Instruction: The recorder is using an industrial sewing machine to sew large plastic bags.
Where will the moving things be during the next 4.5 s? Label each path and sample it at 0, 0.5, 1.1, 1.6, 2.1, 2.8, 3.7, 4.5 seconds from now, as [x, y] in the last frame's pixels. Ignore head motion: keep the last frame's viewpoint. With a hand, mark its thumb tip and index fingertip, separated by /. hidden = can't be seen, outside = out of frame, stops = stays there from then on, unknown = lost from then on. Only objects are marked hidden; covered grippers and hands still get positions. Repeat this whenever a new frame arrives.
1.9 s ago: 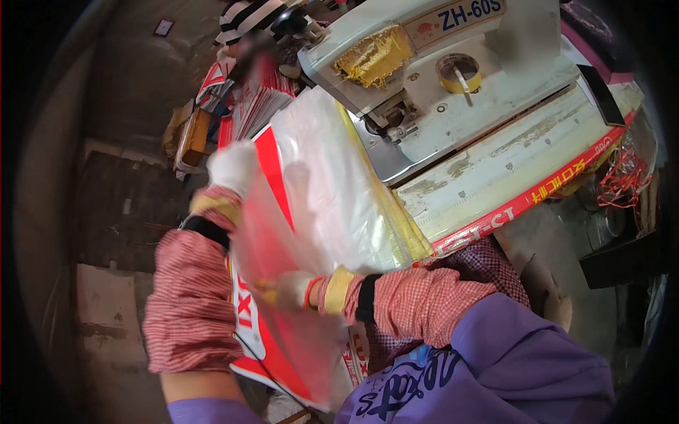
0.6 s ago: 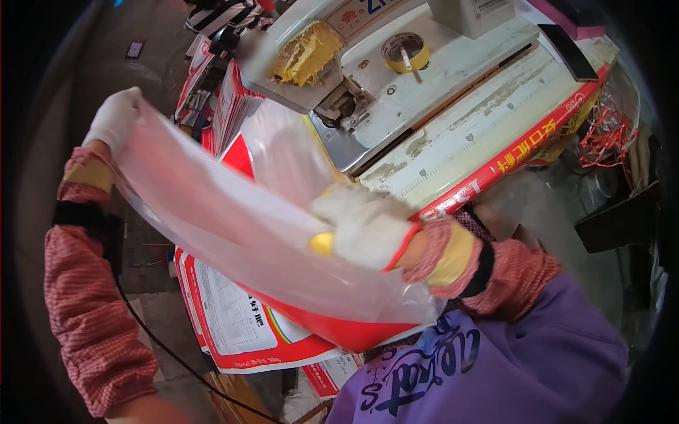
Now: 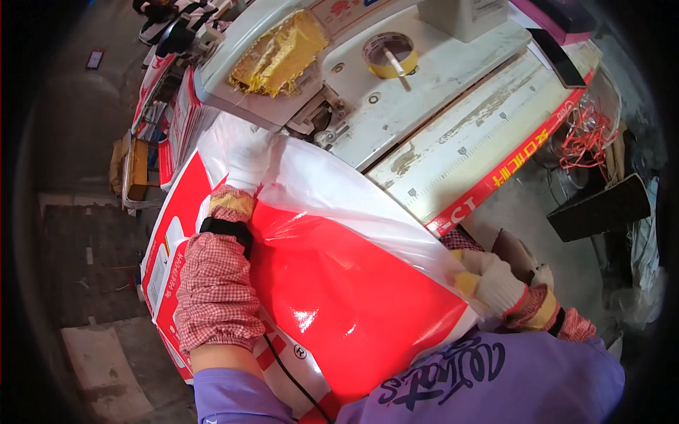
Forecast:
red and white LUXI plastic bag with clear liner: [313, 307] [309, 301] [264, 252] [259, 209] [261, 238] [243, 274] [220, 240] [199, 221]
left hand: [275, 134]/[274, 132] [283, 155]/[281, 156] [201, 117]/[201, 111] [380, 339]/[389, 275] [371, 389]/[364, 383] [228, 338]/[210, 325] [409, 335]/[409, 321] [370, 280]/[364, 278]
right hand: [452, 276]/[437, 266] [467, 310]/[463, 291] [321, 172]/[322, 165] [313, 172]/[308, 168] [387, 175]/[389, 163] [319, 172]/[329, 162] [318, 163]/[327, 161] [313, 194]/[316, 178]

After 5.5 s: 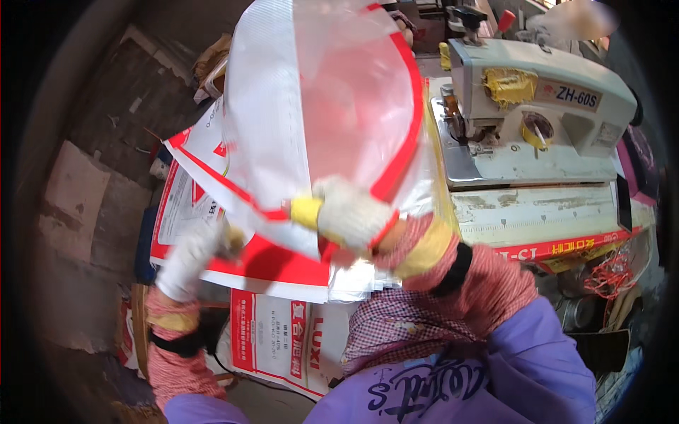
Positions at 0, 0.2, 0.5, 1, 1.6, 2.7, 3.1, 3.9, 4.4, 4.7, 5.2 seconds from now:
red and white LUXI plastic bag with clear liner: [292, 143] [297, 165] [270, 216] [279, 208] [251, 331] [249, 347] [294, 343] stops
red and white LUXI plastic bag with clear liner: [239, 249] [239, 249] [239, 249] [239, 249] [239, 249] [239, 249] [239, 249] [255, 194] [257, 183] [252, 186] [246, 184]
left hand: [218, 220]/[230, 223] [283, 281]/[279, 269] [247, 280]/[245, 272] [218, 296]/[232, 292] [274, 408]/[279, 400] [331, 407]/[330, 409] [317, 390]/[306, 392] [348, 204]/[334, 193] [327, 183]/[328, 188] [320, 179]/[322, 186] [313, 174]/[313, 186]
right hand: [285, 210]/[311, 224] [287, 288]/[296, 287] [365, 132]/[366, 100] [466, 151]/[472, 148] [347, 247]/[344, 250] [333, 300]/[330, 295] [369, 277]/[356, 278] [398, 195]/[391, 199] [339, 183]/[346, 175] [334, 164]/[344, 173] [318, 169]/[326, 185]

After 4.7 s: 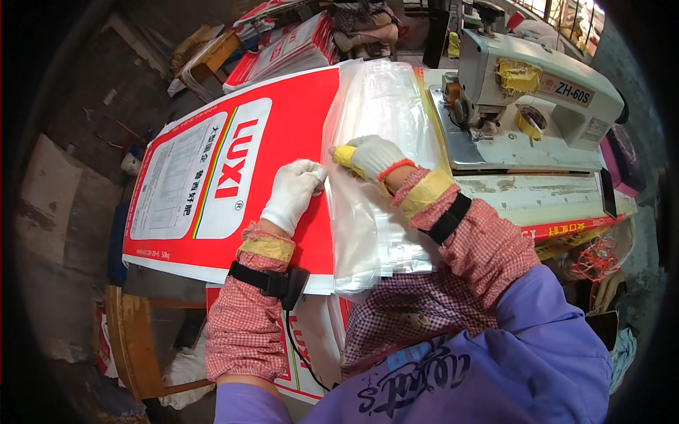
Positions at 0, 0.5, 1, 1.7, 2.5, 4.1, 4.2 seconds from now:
red and white LUXI plastic bag with clear liner: [253, 175] [248, 171] [249, 183] [239, 218] [232, 241] [219, 210] [252, 201]
left hand: [323, 168]/[324, 176] [321, 162]/[316, 175] [243, 155]/[238, 161] [306, 372]/[310, 366] [330, 102]/[327, 97] outside [394, 3]/[386, 0]
right hand: [337, 153]/[345, 162] [320, 158]/[327, 175] [320, 205]/[314, 203] [333, 136]/[333, 133] [280, 181]/[278, 176] [409, 195]/[405, 181] [412, 191]/[408, 179]

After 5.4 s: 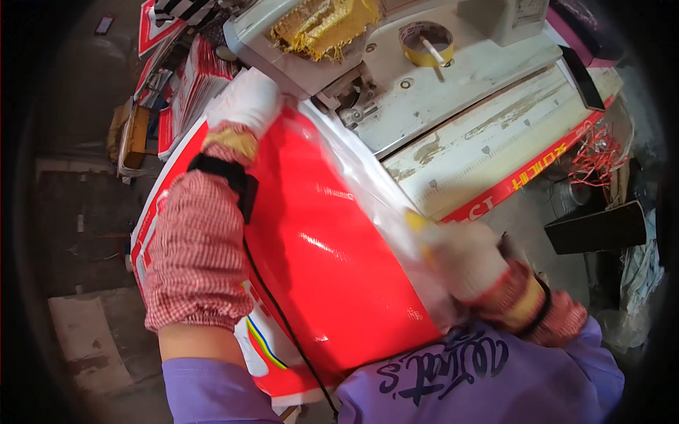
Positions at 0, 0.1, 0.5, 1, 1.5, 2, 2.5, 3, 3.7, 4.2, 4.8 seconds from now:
red and white LUXI plastic bag with clear liner: [302, 260] [288, 262] [280, 258] [269, 254] [255, 249] [218, 211] [230, 226] [247, 239] [211, 210] [177, 173] [141, 201]
left hand: [281, 85]/[278, 83] [228, 79]/[227, 76] [288, 155]/[284, 137] [405, 297]/[367, 305] [428, 377]/[425, 369] [337, 330]/[325, 321] [410, 353]/[398, 353] [406, 362]/[403, 350] [327, 333]/[321, 328] [330, 176]/[330, 169] [66, 345]/[54, 326]
right hand: [426, 245]/[420, 225] [363, 219]/[350, 196] [333, 157]/[335, 143] [329, 156]/[332, 152] [363, 230]/[358, 208] [330, 181]/[335, 174] [309, 183]/[317, 175] [314, 184]/[319, 178] [347, 189]/[348, 184] [327, 151]/[319, 150] [236, 250]/[241, 239]

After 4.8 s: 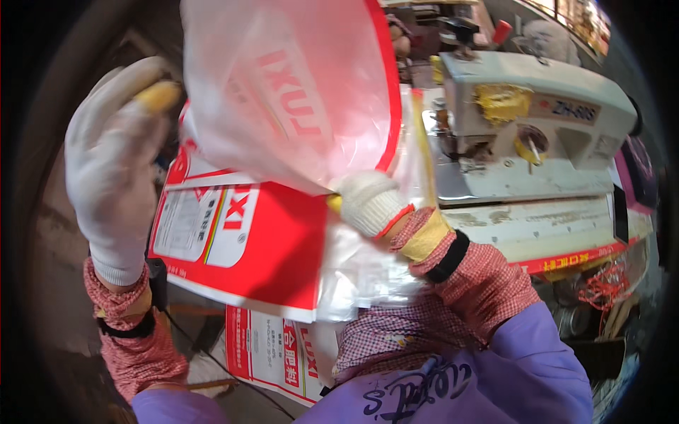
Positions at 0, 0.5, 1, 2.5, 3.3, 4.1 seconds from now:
red and white LUXI plastic bag with clear liner: [286, 106] [255, 219] [267, 231] [258, 356] [307, 341] [291, 352]
left hand: [151, 110]/[164, 82] [242, 258]/[253, 255] [196, 266]/[211, 262] outside [361, 422]/[360, 422] [316, 398]/[305, 398]
right hand: [337, 200]/[342, 196] [297, 294]/[301, 304] [304, 342]/[302, 332] [326, 308]/[345, 288] outside outside

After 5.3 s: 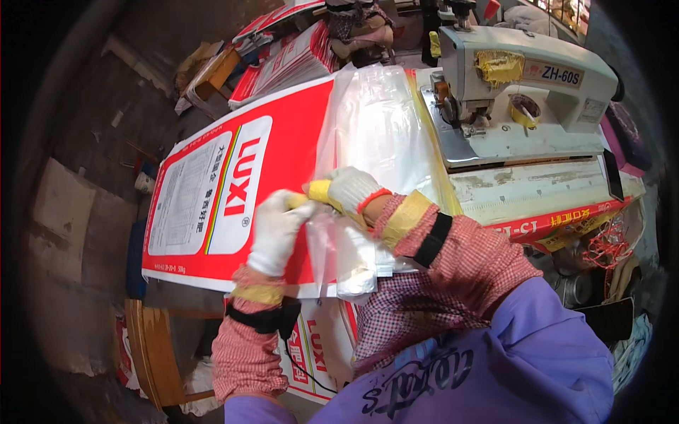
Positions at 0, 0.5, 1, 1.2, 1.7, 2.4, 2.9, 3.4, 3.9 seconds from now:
red and white LUXI plastic bag with clear liner: [260, 191] [253, 198] [248, 218] [266, 232] [262, 238] [310, 181] [322, 194] [319, 197] [392, 232]
left hand: [301, 205]/[297, 206] [269, 261]/[261, 254] [314, 274]/[321, 261] [334, 106]/[346, 88] [332, 96]/[331, 92] outside outside [362, 10]/[352, 8] [426, 111]/[430, 106]
right hand: [323, 198]/[330, 194] [307, 295]/[296, 293] [322, 144]/[321, 132] [304, 151]/[297, 139] [286, 174]/[283, 173] [393, 285]/[376, 278] [445, 203]/[455, 165] [414, 194]/[414, 181] [511, 263]/[504, 251]

